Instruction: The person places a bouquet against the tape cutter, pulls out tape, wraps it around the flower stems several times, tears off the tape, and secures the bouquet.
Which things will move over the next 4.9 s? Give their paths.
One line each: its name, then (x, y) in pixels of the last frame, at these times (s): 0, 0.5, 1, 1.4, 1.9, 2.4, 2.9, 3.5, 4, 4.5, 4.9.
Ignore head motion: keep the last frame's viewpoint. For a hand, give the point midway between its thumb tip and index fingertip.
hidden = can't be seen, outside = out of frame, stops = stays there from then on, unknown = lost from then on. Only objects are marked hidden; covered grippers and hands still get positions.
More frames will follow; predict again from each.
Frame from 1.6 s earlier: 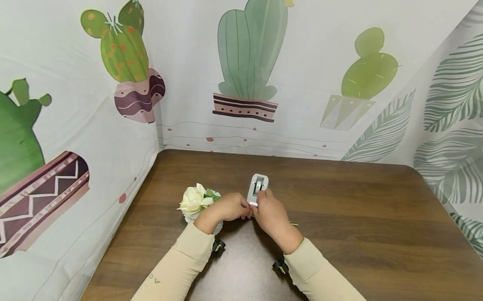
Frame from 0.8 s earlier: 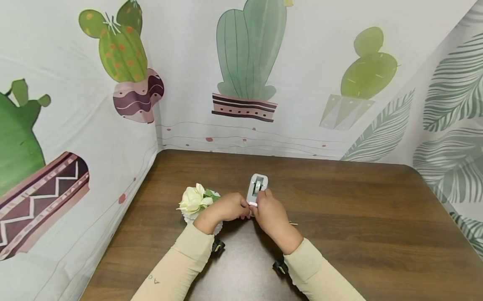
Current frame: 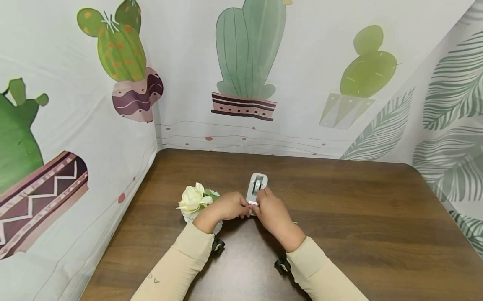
artificial flower bouquet: (205, 200) (204, 200) (203, 200) (203, 199) (203, 199) (200, 197) (197, 192) (201, 178) (229, 144) (230, 140) (231, 138)
left hand: (242, 213) (242, 214) (241, 214) (241, 214) (241, 218) (239, 215) (239, 206) (241, 180) (246, 181) (247, 171) (249, 171)
right hand: (249, 205) (251, 206) (251, 205) (251, 205) (253, 205) (255, 198) (253, 212) (252, 203) (258, 185) (253, 188) (255, 191)

